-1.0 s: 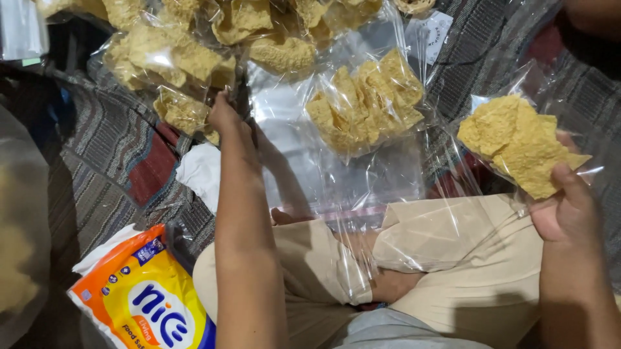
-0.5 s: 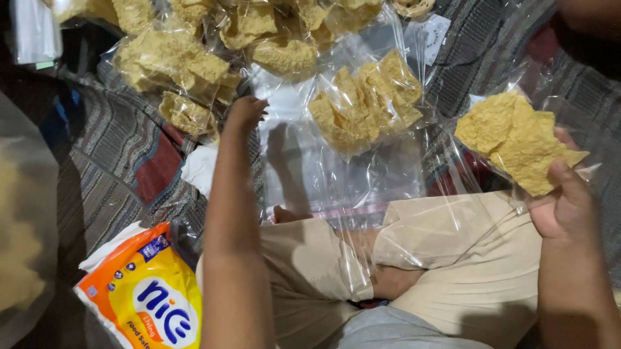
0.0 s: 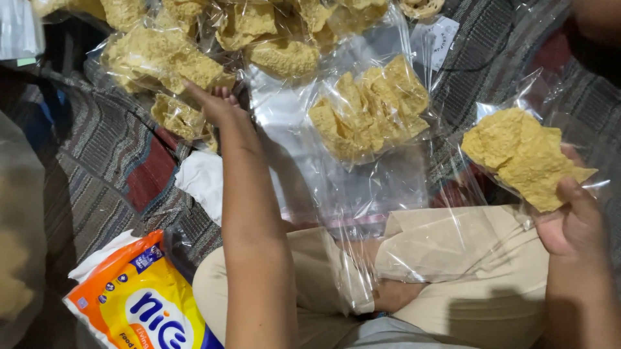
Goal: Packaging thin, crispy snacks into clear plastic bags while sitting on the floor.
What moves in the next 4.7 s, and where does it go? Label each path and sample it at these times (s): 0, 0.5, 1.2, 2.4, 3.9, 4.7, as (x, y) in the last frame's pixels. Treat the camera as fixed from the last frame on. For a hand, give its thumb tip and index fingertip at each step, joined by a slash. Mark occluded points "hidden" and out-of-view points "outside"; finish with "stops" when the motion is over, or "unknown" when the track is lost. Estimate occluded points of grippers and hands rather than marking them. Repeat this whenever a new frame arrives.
clear bag of flat yellow crackers: (524, 158) (522, 153) (397, 265) (531, 156) (374, 232) (388, 235)
clear bag of yellow crackers: (163, 58) (221, 69) (363, 272) (513, 140) (357, 223) (372, 229)
left hand: (184, 87)/(215, 85) (209, 117)/(208, 106) (296, 267)/(291, 270) (334, 132)/(330, 134) (363, 283)/(322, 227) (364, 271)/(332, 223)
right hand: (561, 187)/(566, 151) (563, 183)/(570, 145) (450, 262)/(417, 229) (595, 179)/(566, 154) (424, 249)/(409, 196) (367, 278)/(410, 193)

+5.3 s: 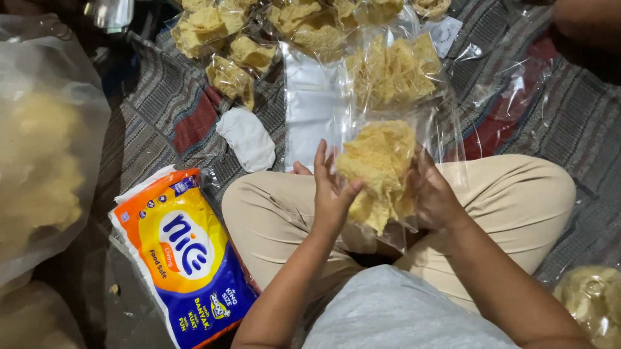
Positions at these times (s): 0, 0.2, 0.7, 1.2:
clear bag of flat yellow crackers: (386, 173) (392, 169) (395, 157) (413, 143)
clear bag of yellow crackers: (372, 176) (375, 178) (364, 173) (330, 160)
left hand: (364, 184)/(324, 146) (351, 173)/(341, 154) (334, 168)/(323, 168) (307, 153)/(297, 148)
right hand: (411, 181)/(417, 147) (419, 160)/(408, 141) (423, 149)/(418, 138) (444, 139)/(432, 125)

